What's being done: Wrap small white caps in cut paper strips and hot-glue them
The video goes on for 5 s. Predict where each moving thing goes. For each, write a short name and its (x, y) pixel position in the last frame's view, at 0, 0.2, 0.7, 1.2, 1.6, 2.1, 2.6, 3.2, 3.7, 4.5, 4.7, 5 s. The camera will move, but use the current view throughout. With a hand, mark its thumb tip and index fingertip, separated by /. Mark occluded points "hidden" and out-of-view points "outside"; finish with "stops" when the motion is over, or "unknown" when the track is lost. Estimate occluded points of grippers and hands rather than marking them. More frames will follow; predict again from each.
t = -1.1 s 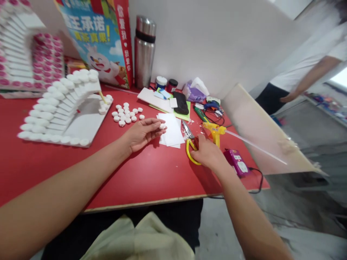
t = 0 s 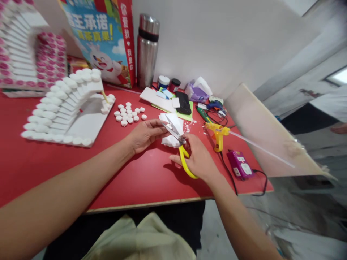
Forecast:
small white paper-wrapped cap: (166, 126) (166, 126) (166, 128) (166, 128) (168, 126) (165, 126) (169, 128) (160, 129) (160, 123) (162, 124) (162, 126) (131, 97)
yellow-handled scissors: (182, 148) (182, 147) (179, 148) (179, 147) (192, 141) (185, 144) (198, 146) (193, 144) (190, 151) stops
left hand: (171, 129)/(167, 125) (172, 129)/(167, 126) (173, 129)/(168, 127) (173, 130)/(167, 127) (169, 127)/(168, 123) (168, 124)/(167, 127) (173, 134)/(172, 126) (161, 130)/(160, 130) (163, 126)/(163, 123) (166, 127)/(164, 124) (168, 130)/(164, 127) (138, 97)/(133, 94)
right hand: (171, 154)/(180, 140) (170, 153)/(179, 138) (168, 153)/(176, 137) (168, 150)/(176, 137) (181, 139)/(185, 133) (174, 146)/(183, 133) (192, 143)/(203, 137) (194, 145)/(200, 143) (162, 117)/(164, 126) (172, 112)/(164, 127) (170, 116)/(165, 126) (176, 112)/(173, 122)

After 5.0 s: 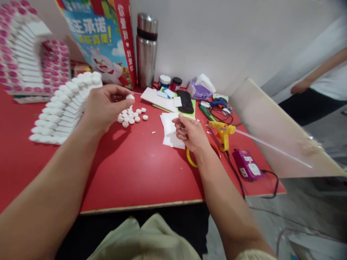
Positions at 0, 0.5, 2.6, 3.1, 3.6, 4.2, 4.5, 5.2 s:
small white paper-wrapped cap: (130, 98) (143, 124) hidden hidden hidden (137, 125) stops
white paper sheet: (172, 129) (172, 129) (195, 110) (233, 99) (216, 104) (206, 106) (205, 108) (199, 109)
left hand: (137, 98)/(133, 95) (147, 125)/(144, 124) (162, 122)/(166, 118) (153, 119)/(158, 117) (144, 124)/(148, 127) (136, 125)/(145, 124) unknown
right hand: (177, 111)/(174, 122) (175, 115)/(175, 123) (204, 108)/(203, 108) (239, 106)/(238, 101) (226, 106)/(217, 105) (213, 106)/(205, 103) (212, 105)/(207, 102) (209, 102)/(199, 99)

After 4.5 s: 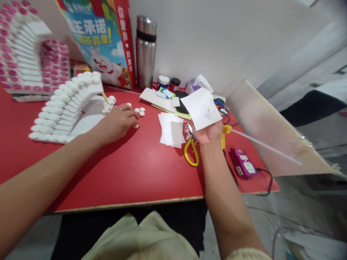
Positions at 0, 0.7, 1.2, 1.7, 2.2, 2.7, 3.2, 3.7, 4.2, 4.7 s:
white paper sheet: (202, 108) (196, 109) (168, 119) (162, 126) (167, 133) (169, 131) (166, 134) stops
right hand: (208, 105)/(204, 102) (205, 102)/(197, 99) (180, 117)/(180, 118) (186, 109)/(184, 107) (166, 126)/(165, 124) (174, 123)/(171, 120) (173, 125)/(167, 126) (167, 125)/(165, 121) (166, 126)/(166, 128) (166, 128)/(168, 126)

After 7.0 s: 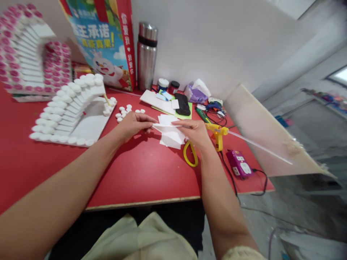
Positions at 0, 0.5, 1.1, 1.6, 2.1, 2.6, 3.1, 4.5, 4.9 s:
white paper sheet: (169, 131) (173, 141) (174, 143) (173, 154) (173, 155) (173, 155) (175, 150) (176, 144) (171, 141)
left hand: (156, 125)/(157, 122) (161, 132)/(165, 130) (164, 131)/(165, 126) (161, 134)/(160, 131) (162, 138)/(161, 135) (162, 137)/(161, 134) (163, 135)/(163, 132) (162, 131)/(164, 133) (159, 135)/(155, 140)
right hand: (178, 127)/(172, 124) (168, 123)/(165, 126) (160, 134)/(164, 134) (163, 125)/(164, 139) (173, 123)/(175, 125) (178, 119)/(184, 125) (169, 120)/(168, 123) (161, 133)/(164, 137) (161, 137)/(163, 142)

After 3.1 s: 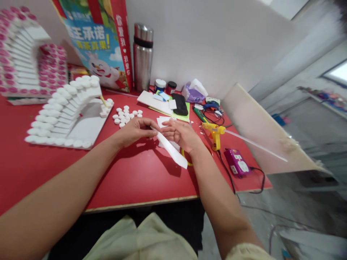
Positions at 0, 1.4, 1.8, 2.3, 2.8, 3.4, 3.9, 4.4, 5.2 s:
white paper sheet: (172, 150) (174, 144) (169, 141) (173, 144) (174, 145) (169, 138) (169, 146) (169, 146) (168, 142)
left hand: (161, 135)/(160, 132) (159, 131)/(162, 134) (156, 136)/(152, 140) (161, 132)/(162, 132) (160, 134)/(156, 140) (159, 131)/(157, 138) (160, 129)/(157, 136) stops
right hand: (166, 120)/(165, 123) (159, 133)/(162, 137) (159, 138)/(160, 142) (162, 132)/(164, 137) (162, 135)/(162, 139) (162, 131)/(163, 133) (161, 129)/(164, 133) (159, 127)/(161, 131) (161, 126)/(165, 129)

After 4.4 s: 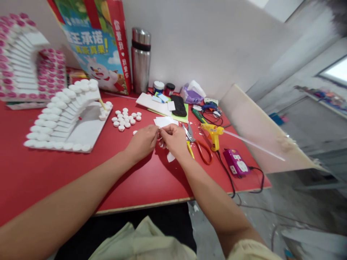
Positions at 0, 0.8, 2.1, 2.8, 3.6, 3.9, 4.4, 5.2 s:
left hand: (157, 132)/(158, 138) (157, 130)/(155, 136) (160, 127)/(158, 136) (160, 127)/(165, 128) (158, 126)/(161, 131) (159, 126)/(161, 129) (161, 128)/(160, 133) (159, 128)/(161, 133)

